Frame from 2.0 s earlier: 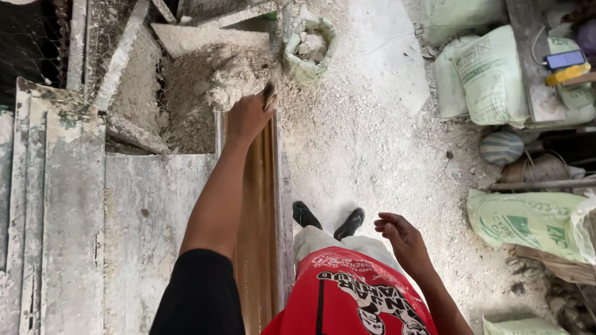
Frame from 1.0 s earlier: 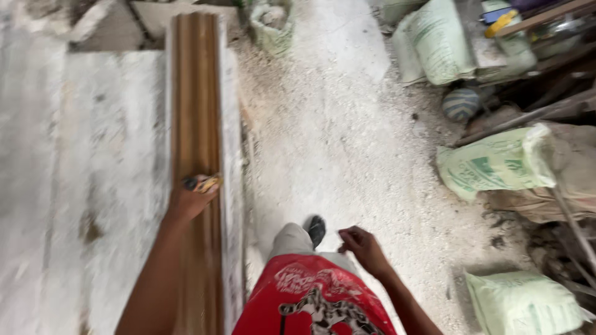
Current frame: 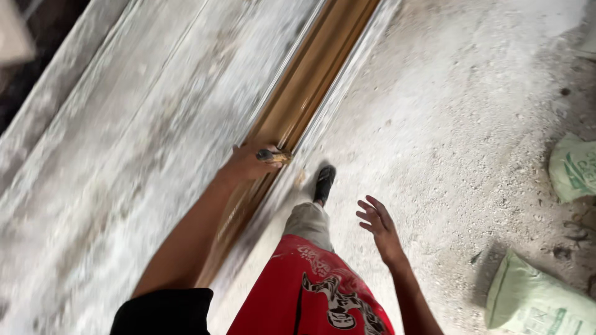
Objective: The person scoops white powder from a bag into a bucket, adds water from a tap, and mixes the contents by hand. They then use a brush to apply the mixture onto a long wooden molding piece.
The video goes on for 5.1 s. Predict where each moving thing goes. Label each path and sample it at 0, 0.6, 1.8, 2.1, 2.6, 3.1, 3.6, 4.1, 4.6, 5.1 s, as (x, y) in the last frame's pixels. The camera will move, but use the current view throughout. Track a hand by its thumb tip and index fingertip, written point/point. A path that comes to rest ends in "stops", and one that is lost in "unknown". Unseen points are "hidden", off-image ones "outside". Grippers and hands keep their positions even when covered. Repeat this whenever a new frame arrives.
paintbrush with black and orange handle: (273, 156) (174, 329) outside (167, 277) (249, 137) (338, 1) outside outside outside (303, 34)
left hand: (279, 169)/(275, 150) (184, 331)/(182, 313) outside (174, 276)/(173, 279) (260, 136)/(254, 140) (349, 0)/(342, 8) outside outside outside (308, 39)/(298, 35)
right hand: (371, 207)/(367, 197) (251, 285)/(253, 275) (235, 288)/(239, 282) (260, 248)/(253, 255) (357, 145)/(357, 134) (435, 39)/(439, 34) outside outside outside outside

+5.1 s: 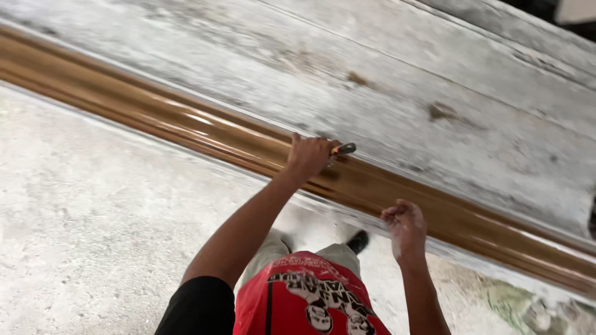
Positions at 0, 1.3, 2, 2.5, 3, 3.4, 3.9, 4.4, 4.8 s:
paintbrush with black and orange handle: (338, 151) outside outside (161, 80) (296, 129) (401, 179) (496, 218) (586, 256) (575, 292)
left hand: (333, 158)/(338, 146) outside outside (158, 89)/(154, 95) (297, 141)/(289, 135) (404, 188)/(397, 179) (498, 228)/(488, 220) (584, 264)/(580, 248) (579, 294)/(591, 280)
right hand: (399, 214)/(400, 205) (72, 51)/(78, 52) (78, 119)/(84, 114) (147, 218)/(157, 212) (258, 281)/(270, 280) (342, 306)/(343, 299) (439, 323)/(443, 321) outside outside

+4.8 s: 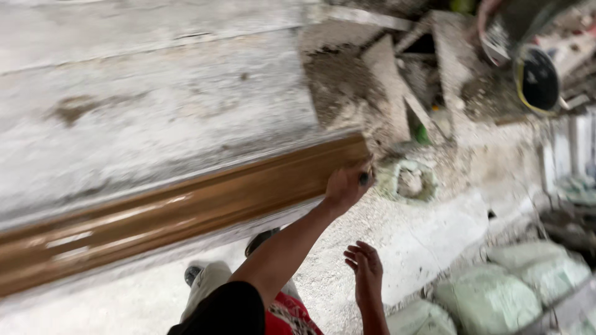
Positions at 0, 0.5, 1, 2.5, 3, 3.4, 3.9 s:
paintbrush with black and orange handle: (365, 177) (96, 236) outside outside outside outside hidden
left hand: (367, 177)/(372, 155) (104, 233)/(87, 215) outside outside outside outside unknown
right hand: (359, 254)/(357, 244) (245, 200)/(239, 193) outside outside outside outside outside

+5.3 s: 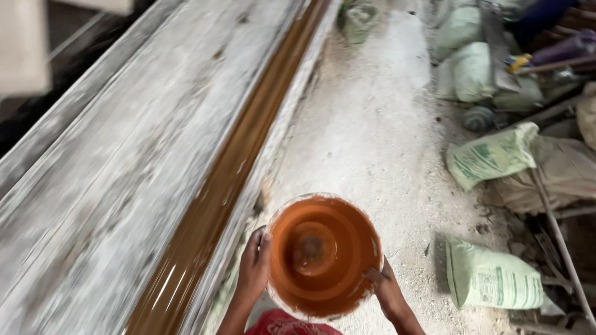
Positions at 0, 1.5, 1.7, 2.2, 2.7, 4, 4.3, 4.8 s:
orange plastic bucket: (323, 256) outside outside outside outside outside outside outside
left hand: (267, 234)/(266, 229) outside outside outside outside outside outside outside
right hand: (367, 271)/(365, 246) (451, 32)/(449, 36) (460, 23)/(459, 30) outside outside outside outside outside

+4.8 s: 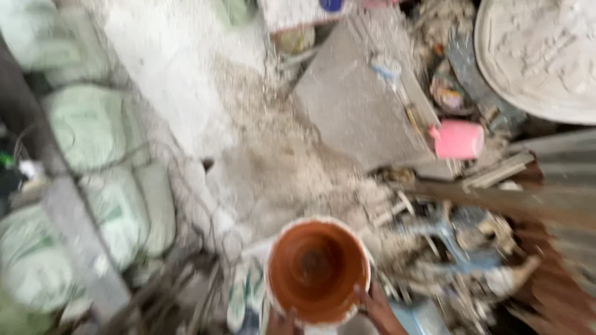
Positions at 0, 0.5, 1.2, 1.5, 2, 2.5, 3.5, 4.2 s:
orange plastic bucket: (318, 272) (295, 177) (287, 168) stops
pink plastic water dipper: (457, 140) (457, 140) (457, 140) (460, 127) (364, 202) (375, 205) stops
left hand: (293, 297)/(279, 277) (297, 192)/(284, 194) (420, 144)/(430, 139) (437, 118)/(453, 113) (352, 210)/(348, 213) (361, 213)/(356, 215) (357, 210)/(350, 212) (356, 213)/(352, 216)
right hand: (360, 289)/(363, 275) (347, 226)/(350, 222) (393, 232)/(401, 221) (385, 228)/(395, 217) (386, 212)/(393, 208) (390, 212)/(393, 208) (398, 217)/(395, 207) (399, 220)/(396, 209)

